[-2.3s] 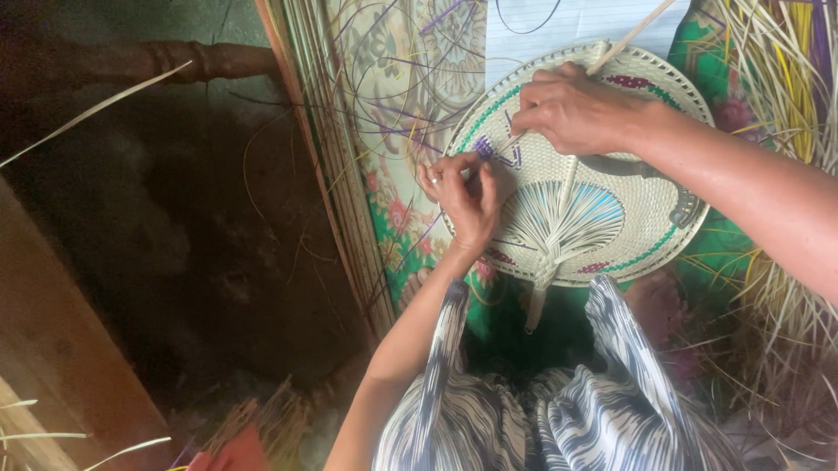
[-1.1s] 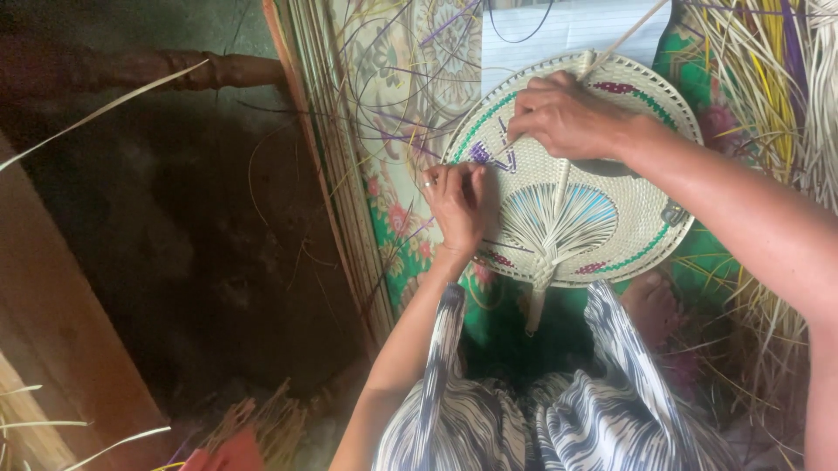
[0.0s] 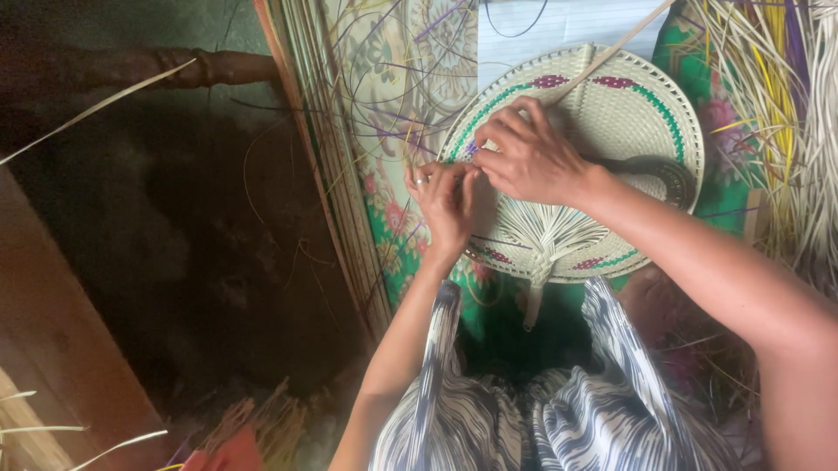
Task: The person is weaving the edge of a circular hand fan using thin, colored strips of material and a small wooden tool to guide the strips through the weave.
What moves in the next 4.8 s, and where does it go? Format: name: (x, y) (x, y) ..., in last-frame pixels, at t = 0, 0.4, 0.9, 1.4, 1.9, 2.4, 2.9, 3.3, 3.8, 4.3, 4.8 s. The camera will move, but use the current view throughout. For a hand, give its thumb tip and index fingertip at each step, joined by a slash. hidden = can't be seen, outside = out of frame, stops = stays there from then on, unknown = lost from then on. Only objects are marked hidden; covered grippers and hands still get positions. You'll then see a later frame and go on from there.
thin wooden stick tool: (576, 81) (591, 70) (584, 69) (584, 74) (585, 72) (618, 102) (602, 84) (597, 80) (584, 78) (560, 76) (547, 69)
right hand: (483, 157)/(483, 156) (521, 138)/(508, 135) (522, 134)/(508, 140) (520, 137)/(507, 140) (524, 135)/(508, 140) (532, 135)/(514, 139) (524, 140)/(511, 144) (528, 138)/(513, 143) (512, 142)/(502, 147) (518, 135)/(500, 148) (522, 138)/(499, 146)

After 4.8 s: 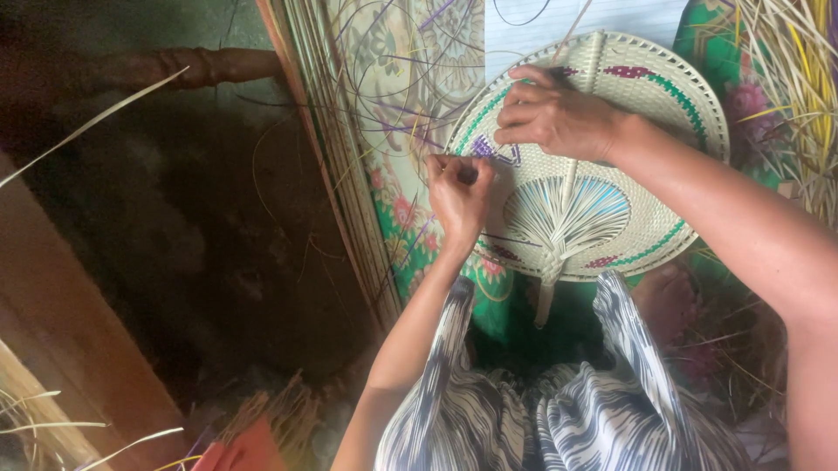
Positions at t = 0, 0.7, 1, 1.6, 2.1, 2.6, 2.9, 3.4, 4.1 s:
thin wooden stick tool: (553, 60) (613, 114) (639, 138) (667, 190) (623, 168) (616, 139) (623, 129) (653, 111) (661, 104)
dark curved knife: (659, 157) (659, 157) (659, 157) (619, 170) (601, 153) (593, 140) (601, 134) (610, 121) (608, 116)
thin purple strip: (460, 157) (458, 156) (460, 154) (460, 149) (466, 165) (474, 165) (481, 165) (476, 169) (481, 150)
left hand: (486, 164)/(480, 171) (488, 162)/(479, 168) (497, 161)/(472, 147) (493, 158)/(487, 158) (501, 154)/(492, 151) (509, 140)/(501, 145) (517, 135)/(508, 140) (493, 154)/(486, 150) (490, 150)/(484, 155)
right hand: (525, 132)/(501, 140) (530, 122)/(522, 122) (538, 129)/(524, 124) (589, 176)/(600, 141) (579, 152)/(577, 145) (570, 140)/(564, 122) (573, 136)/(566, 117) (579, 126)/(580, 109) (578, 125)/(577, 109)

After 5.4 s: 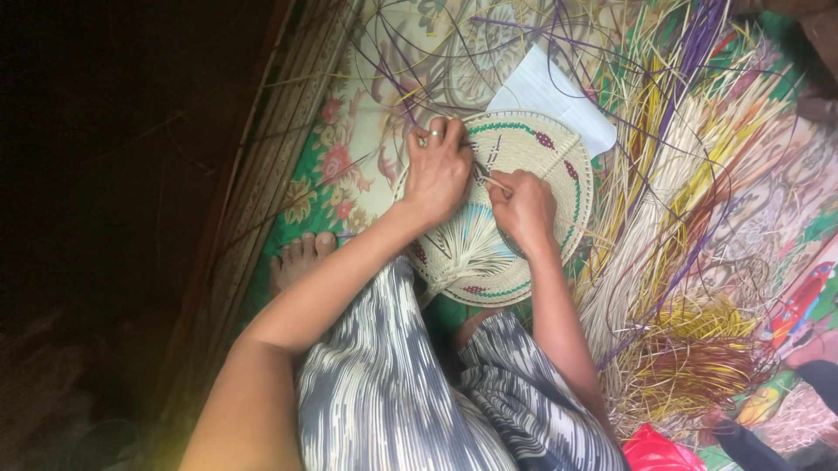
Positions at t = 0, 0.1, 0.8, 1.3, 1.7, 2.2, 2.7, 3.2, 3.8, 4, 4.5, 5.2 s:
thin wooden stick tool: (545, 211) (544, 210) (545, 208) (548, 208) (547, 207) (556, 216) (550, 217) (544, 219) (534, 223) (524, 217) (519, 219) hidden
dark curved knife: (498, 194) (498, 193) (497, 189) (499, 187) (500, 189) (516, 206) (518, 205) (520, 203) (502, 196) (493, 195) (494, 196) (568, 189)
thin purple strip: (439, 141) (438, 141) (442, 141) (442, 163) (441, 163) (442, 169) (439, 166) (439, 167) (438, 169) (436, 168) (435, 168) (459, 203)
left hand: (468, 162)/(463, 163) (465, 161)/(464, 160) (475, 165)/(466, 162) (437, 164)/(439, 164) (432, 168)/(432, 172) (436, 178)/(429, 178) (442, 175)/(430, 169) (441, 177)/(431, 172) (440, 177)/(431, 174) (440, 177)/(430, 173) (439, 174)/(427, 172) (469, 206)/(457, 207)
right hand: (496, 190)/(492, 178) (497, 190)/(492, 177) (498, 190)/(492, 178) (499, 188)/(493, 176) (500, 188)/(494, 177) (509, 189)/(507, 175) (525, 192)/(522, 164) (512, 195)/(507, 193) (497, 197)/(490, 187) (491, 192)/(483, 186) (486, 193)/(479, 189) (513, 193)/(527, 168)

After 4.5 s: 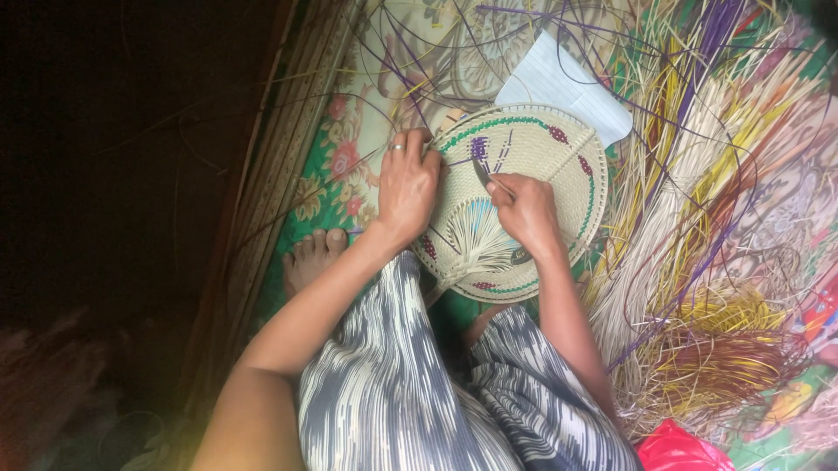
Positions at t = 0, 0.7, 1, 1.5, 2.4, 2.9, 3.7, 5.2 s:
thin wooden stick tool: (530, 215) hidden hidden hidden hidden (556, 194) (570, 183) (553, 207)
dark curved knife: (496, 195) (546, 185) (590, 209) stops
thin purple strip: (441, 164) (465, 200) (479, 207) (470, 209) (437, 151) (441, 158) (447, 159) (456, 149)
left hand: (446, 170)/(433, 168) (475, 203)/(463, 204) (483, 213)/(474, 212) (469, 218)/(463, 213) (449, 160)/(442, 160) (450, 165)/(442, 166) (454, 166)/(448, 171) (461, 150)/(459, 157)
right hand: (496, 189)/(488, 184) (523, 188)/(539, 161) (490, 201)/(487, 197) (474, 217)/(475, 206) (518, 193)/(522, 162) (501, 173)/(482, 168) (510, 171)/(495, 167) (532, 161)/(528, 143)

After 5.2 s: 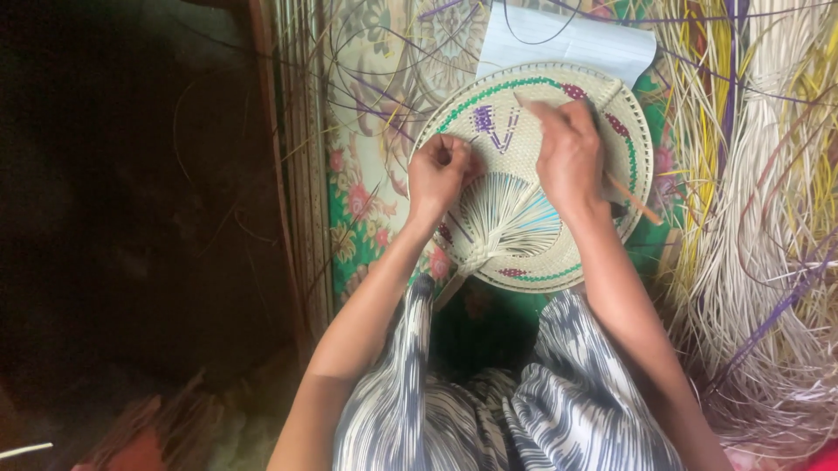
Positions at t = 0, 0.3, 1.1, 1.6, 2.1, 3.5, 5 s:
thin wooden stick tool: (592, 162) (567, 157) (578, 170) (582, 153) (589, 130) (576, 119) (569, 122)
left hand: (465, 146)/(468, 153) (462, 150)/(465, 156) (455, 155)/(458, 160) stops
right hand: (546, 124)/(532, 107) (532, 131)/(526, 109) (520, 155)/(498, 143) (519, 148)/(501, 144) (517, 141)/(499, 145) (501, 139)/(490, 141) (504, 136)/(482, 138)

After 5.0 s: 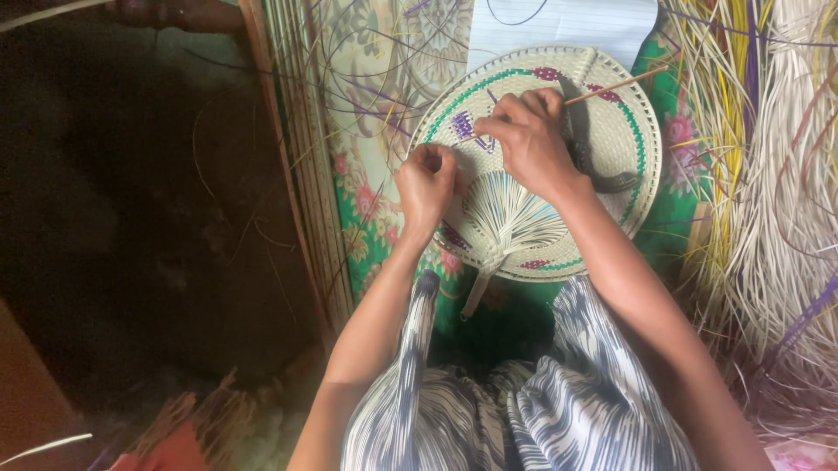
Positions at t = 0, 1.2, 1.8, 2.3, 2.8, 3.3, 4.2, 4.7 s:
thin wooden stick tool: (566, 103) (584, 115) (583, 121) (580, 115) (584, 106) (580, 96) (577, 89) (566, 100)
thin purple strip: (450, 147) (454, 137) (456, 139) (456, 138) (463, 140) (467, 134) (474, 131) (477, 129)
left hand: (448, 154)/(453, 162) (453, 147)/(448, 147) (459, 146)/(454, 149) (457, 142)/(454, 149) (462, 146)/(459, 153) (462, 141)/(460, 150) (474, 135)/(467, 145) (476, 135)/(467, 145)
right hand: (499, 126)/(477, 130) (514, 125)/(494, 129) (512, 129)/(494, 131) (508, 126)/(490, 131) (511, 127)/(495, 133) (514, 121)/(493, 124) (523, 115)/(500, 116) (488, 129)/(492, 117)

